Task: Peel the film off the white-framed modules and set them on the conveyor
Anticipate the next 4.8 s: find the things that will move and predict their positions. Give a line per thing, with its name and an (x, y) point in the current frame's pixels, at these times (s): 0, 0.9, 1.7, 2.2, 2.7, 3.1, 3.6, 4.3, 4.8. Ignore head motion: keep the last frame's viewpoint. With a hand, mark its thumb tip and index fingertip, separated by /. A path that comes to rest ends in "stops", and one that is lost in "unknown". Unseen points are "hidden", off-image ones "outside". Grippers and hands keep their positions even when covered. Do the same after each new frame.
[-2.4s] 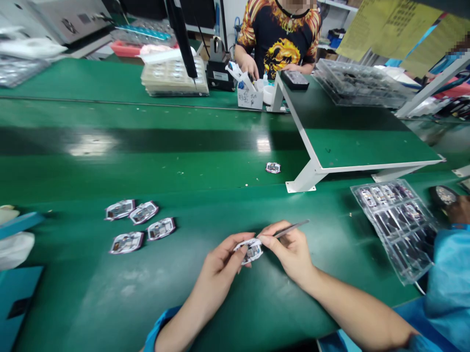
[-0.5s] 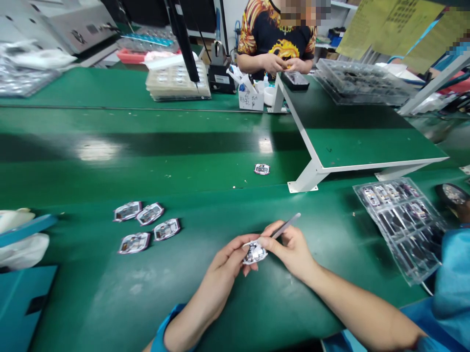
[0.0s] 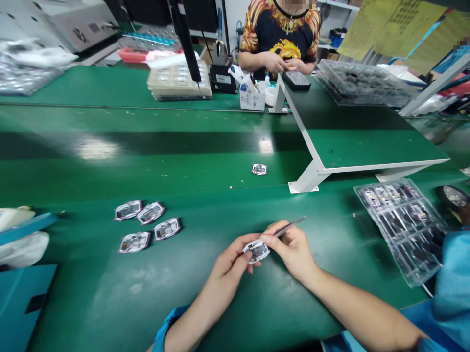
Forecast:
metal tweezers: (283, 230) (284, 233) (289, 234) (286, 235) (286, 237) (289, 246) (289, 253) (283, 244) (284, 241)
white-framed module: (256, 251) (255, 253) (256, 253) (254, 255) (252, 255) (251, 257) stops
left hand: (255, 251)/(262, 240) (256, 253)/(262, 241) (253, 244)/(260, 240) (255, 240)/(260, 242) (253, 239)/(259, 242) (253, 240)/(257, 242) (255, 244)/(259, 248) (257, 244)/(256, 253) (256, 244)/(255, 252)
right hand: (262, 236)/(265, 237) (262, 240)/(266, 240) (265, 240)/(268, 237) (265, 242)/(267, 240) (265, 242)/(266, 241) (262, 253)/(264, 253) (260, 258)/(259, 260) (259, 250)/(261, 250) (260, 249)/(260, 250)

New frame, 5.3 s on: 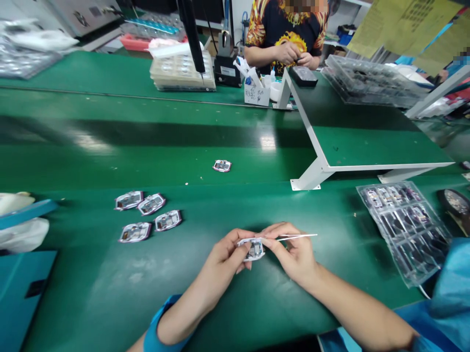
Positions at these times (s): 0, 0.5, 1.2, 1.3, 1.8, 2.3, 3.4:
metal tweezers: (288, 238) (289, 230) (290, 225) (291, 225) (295, 238) (298, 237) (293, 243)
white-framed module: (251, 249) (248, 249) (236, 235) (236, 236) (253, 248) stops
left hand: (256, 242)/(258, 242) (252, 237)/(256, 239) (251, 240)/(244, 229) (251, 241)/(244, 230) (263, 256)/(255, 240) (262, 254)/(254, 243) (263, 256)/(251, 247)
right hand: (266, 240)/(265, 239) (272, 233)/(274, 231) (279, 222)/(276, 223) (280, 223)/(277, 224) (273, 240)/(272, 239) (275, 239)/(275, 239) (266, 242)/(267, 247)

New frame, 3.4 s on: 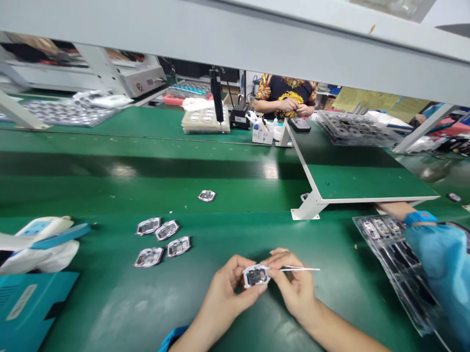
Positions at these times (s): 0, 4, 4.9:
metal tweezers: (292, 270) hidden (292, 258)
white-framed module: (256, 277) (106, 194) (106, 194)
white-framed module: (207, 196) (171, 195) (264, 275)
left hand: (265, 284)/(255, 274) (177, 189)/(175, 187) (268, 277)/(268, 270)

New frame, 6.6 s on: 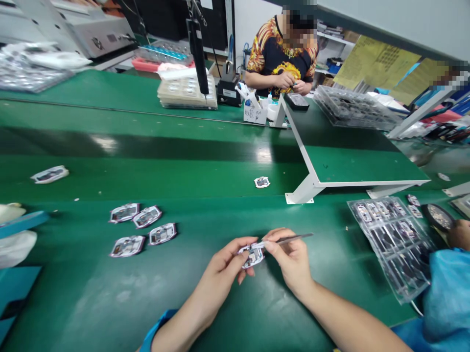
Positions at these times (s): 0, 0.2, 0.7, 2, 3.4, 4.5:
left hand: (253, 250)/(258, 243) (254, 250)/(258, 242) (256, 251)/(258, 242) (258, 251)/(256, 241) (257, 259)/(258, 243) (250, 246)/(257, 244)

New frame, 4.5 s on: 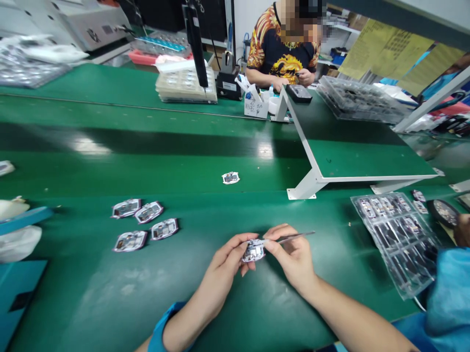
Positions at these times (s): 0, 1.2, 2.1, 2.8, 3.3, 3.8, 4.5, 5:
metal tweezers: (288, 239) (284, 234) (285, 236) (286, 238) (289, 235) (288, 239) (291, 251) (287, 252)
white-framed module: (253, 251) (256, 252) (254, 254) (253, 255) (253, 252) (253, 257) (249, 260) (249, 261)
left hand: (251, 242)/(258, 239) (256, 254)/(261, 241) (253, 253)/(261, 245) (255, 255)/(262, 243) (252, 242)/(259, 239) (255, 241)/(258, 246) (254, 243)/(254, 252) (258, 244)/(255, 254)
right hand: (266, 241)/(268, 241) (264, 239)/(267, 239) (265, 241)/(267, 241) (264, 244)/(266, 245) (268, 240)/(270, 238) (266, 245)/(268, 243) (263, 255)/(263, 255) (262, 252)/(264, 252)

